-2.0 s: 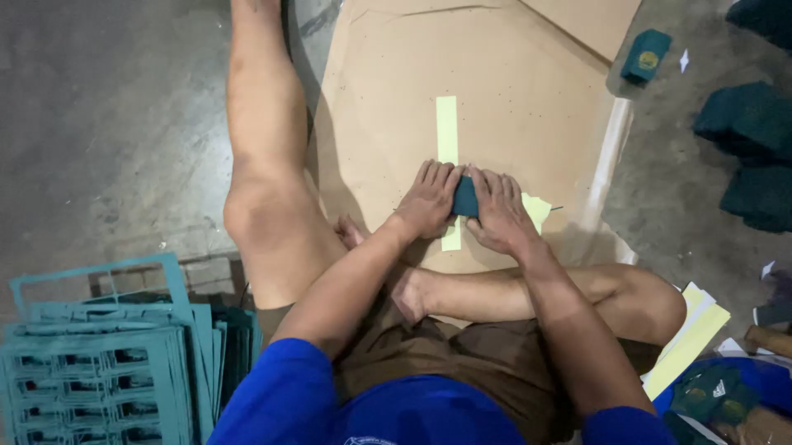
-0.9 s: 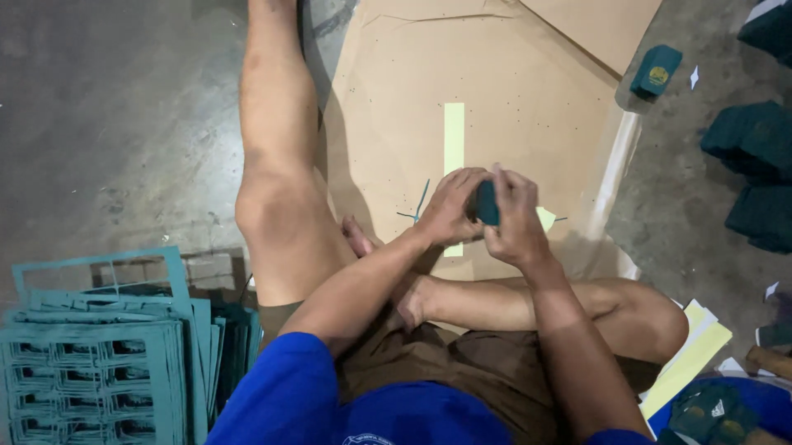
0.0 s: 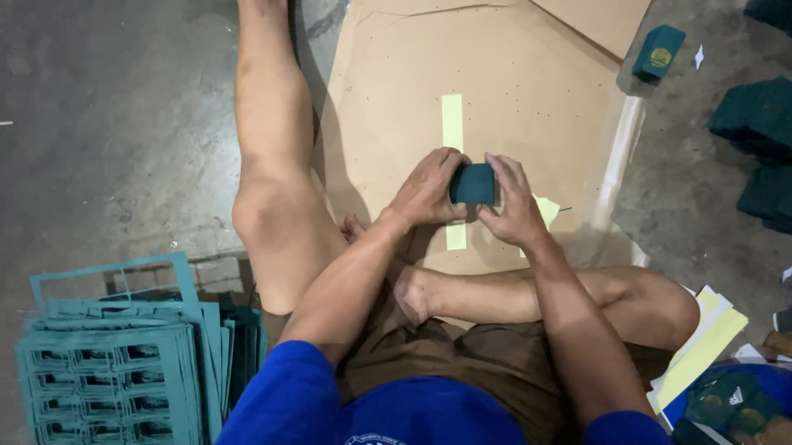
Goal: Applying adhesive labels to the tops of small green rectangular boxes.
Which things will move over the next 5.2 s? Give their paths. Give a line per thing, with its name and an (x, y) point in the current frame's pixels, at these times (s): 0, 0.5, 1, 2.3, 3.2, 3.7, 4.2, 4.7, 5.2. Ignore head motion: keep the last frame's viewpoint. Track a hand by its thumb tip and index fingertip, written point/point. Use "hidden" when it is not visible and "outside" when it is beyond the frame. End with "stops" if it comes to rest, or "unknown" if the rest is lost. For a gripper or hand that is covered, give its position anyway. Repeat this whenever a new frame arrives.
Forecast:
stack of green tags with gold emblem: (473, 184) (480, 185) (442, 136) (473, 174) (476, 191) (473, 193) (472, 192) (473, 189) (468, 174)
left hand: (469, 208)/(467, 162) (467, 210)/(479, 162) (437, 159)/(426, 123) (457, 190)/(469, 160) (461, 191)/(445, 168) (459, 194)/(441, 176) (456, 180)/(446, 162) (450, 202)/(463, 177) (435, 157)/(429, 143)
right hand: (483, 208)/(486, 156) (487, 209)/(489, 157) (467, 230)/(454, 188) (476, 214)/(513, 177) (492, 199)/(492, 191) (488, 200)/(487, 195) (500, 205)/(511, 179) (485, 212)/(488, 195) (503, 201)/(517, 176)

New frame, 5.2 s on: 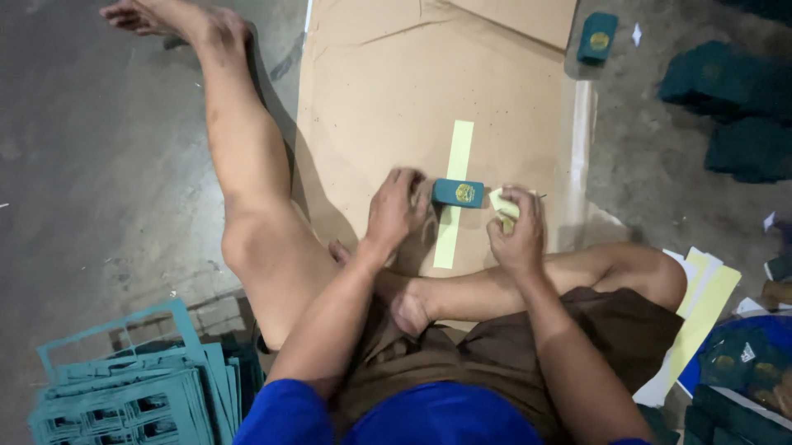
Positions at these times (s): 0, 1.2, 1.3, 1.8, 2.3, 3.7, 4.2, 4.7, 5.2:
yellow-backed white adhesive strip: (452, 209) (452, 208) (451, 212) (465, 178) (463, 184) (457, 217) (467, 182) stops
left hand: (426, 188)/(419, 176) (441, 224)/(447, 218) (448, 227)/(446, 224) (455, 229)/(452, 224) (453, 224)/(448, 224) (438, 243)/(451, 212) (446, 232)/(446, 225) (448, 231)/(445, 232) (448, 233)/(446, 235)
right hand: (498, 218)/(508, 193) (466, 231)/(463, 210) (459, 228)/(460, 214) (470, 221)/(471, 214) (461, 226)/(460, 220) (446, 263)/(446, 257) (458, 236)/(458, 231) stops

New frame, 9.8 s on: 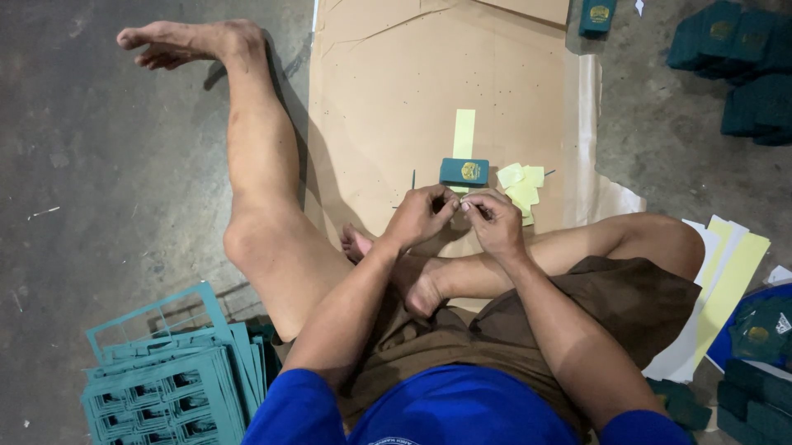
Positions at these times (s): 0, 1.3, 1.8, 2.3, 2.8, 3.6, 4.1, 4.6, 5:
left hand: (456, 202)/(453, 200) (456, 206)/(454, 203) (456, 205)/(454, 203) (457, 204)/(456, 203) (456, 207)/(454, 203) (446, 190)/(444, 180) (434, 185)/(438, 198) (457, 195)/(461, 202) (455, 195)/(467, 204)
right hand: (465, 206)/(464, 201) (464, 210)/(462, 203) (465, 210)/(464, 203) (465, 210)/(465, 202) (466, 207)/(467, 204) (477, 173)/(479, 162) (459, 201)/(463, 193) (463, 207)/(466, 204) (480, 200)/(481, 197)

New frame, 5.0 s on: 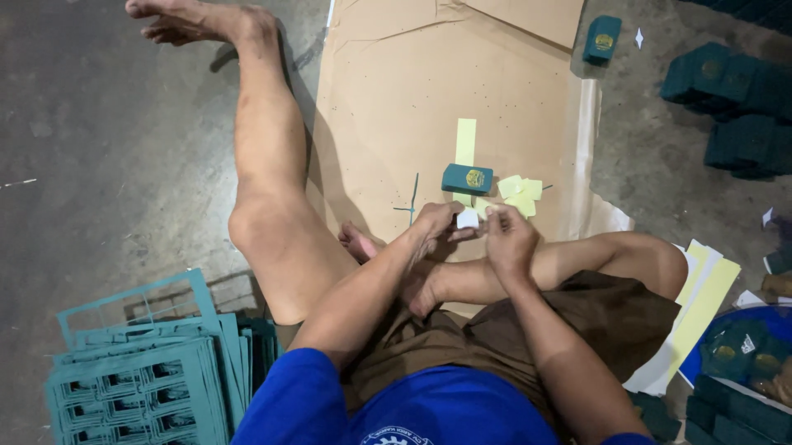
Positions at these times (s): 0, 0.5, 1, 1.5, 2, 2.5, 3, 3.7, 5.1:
stack of green tags with gold emblem: (467, 179) (467, 179) (478, 172) (480, 172) (481, 182) (482, 179) (483, 182) (479, 180) (489, 180)
yellow-backed white adhesive strip: (465, 159) (473, 153) (478, 187) (478, 187) (478, 187) (475, 193) stops
small yellow backing paper piece: (481, 208) (537, 184) hidden hidden hidden hidden hidden hidden hidden
left hand: (461, 206)/(470, 217) (459, 194)/(449, 227) (459, 186)/(469, 149) (462, 182)/(472, 160) (462, 186)/(471, 174) (461, 196)/(473, 168) (457, 194)/(470, 170) (465, 190)/(468, 178) (466, 197)/(478, 176)
right hand: (487, 212)/(489, 210) (538, 191)/(550, 166) (498, 192)/(499, 171) (501, 187)/(499, 173) (502, 143)/(498, 130) (477, 145)/(482, 119) (484, 130)/(491, 119) (486, 167)/(487, 166) (481, 196)/(480, 197)

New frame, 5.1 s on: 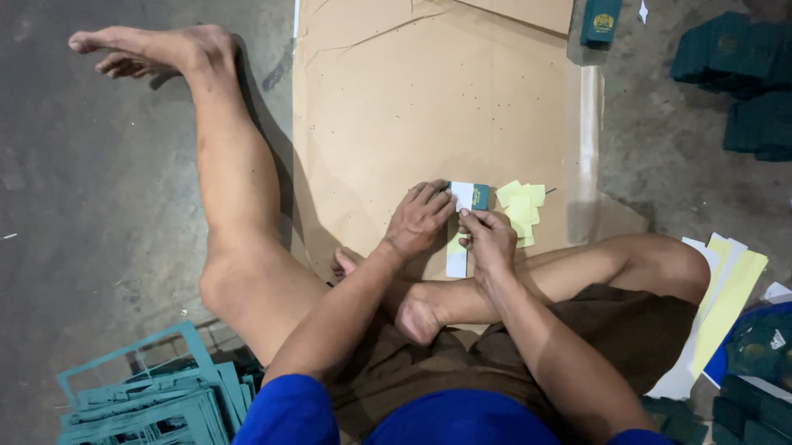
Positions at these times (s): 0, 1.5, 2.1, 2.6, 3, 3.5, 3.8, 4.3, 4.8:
yellow-backed white adhesive strip: (459, 216) (451, 234) (455, 212) (454, 211) (453, 207) (455, 212) (454, 204) (449, 200) (457, 193)
left hand: (445, 220)/(454, 197) (447, 220)/(444, 209) (446, 224)/(448, 211) (445, 225)/(447, 211) (447, 234)/(445, 210) stops
right hand: (463, 213)/(463, 213) (463, 249)/(461, 235) (472, 223)/(463, 214) (474, 222)/(467, 213) (463, 216)/(463, 213) (469, 217)/(462, 217) (465, 213)/(463, 213) (461, 211)/(461, 206) (460, 203)/(464, 196)

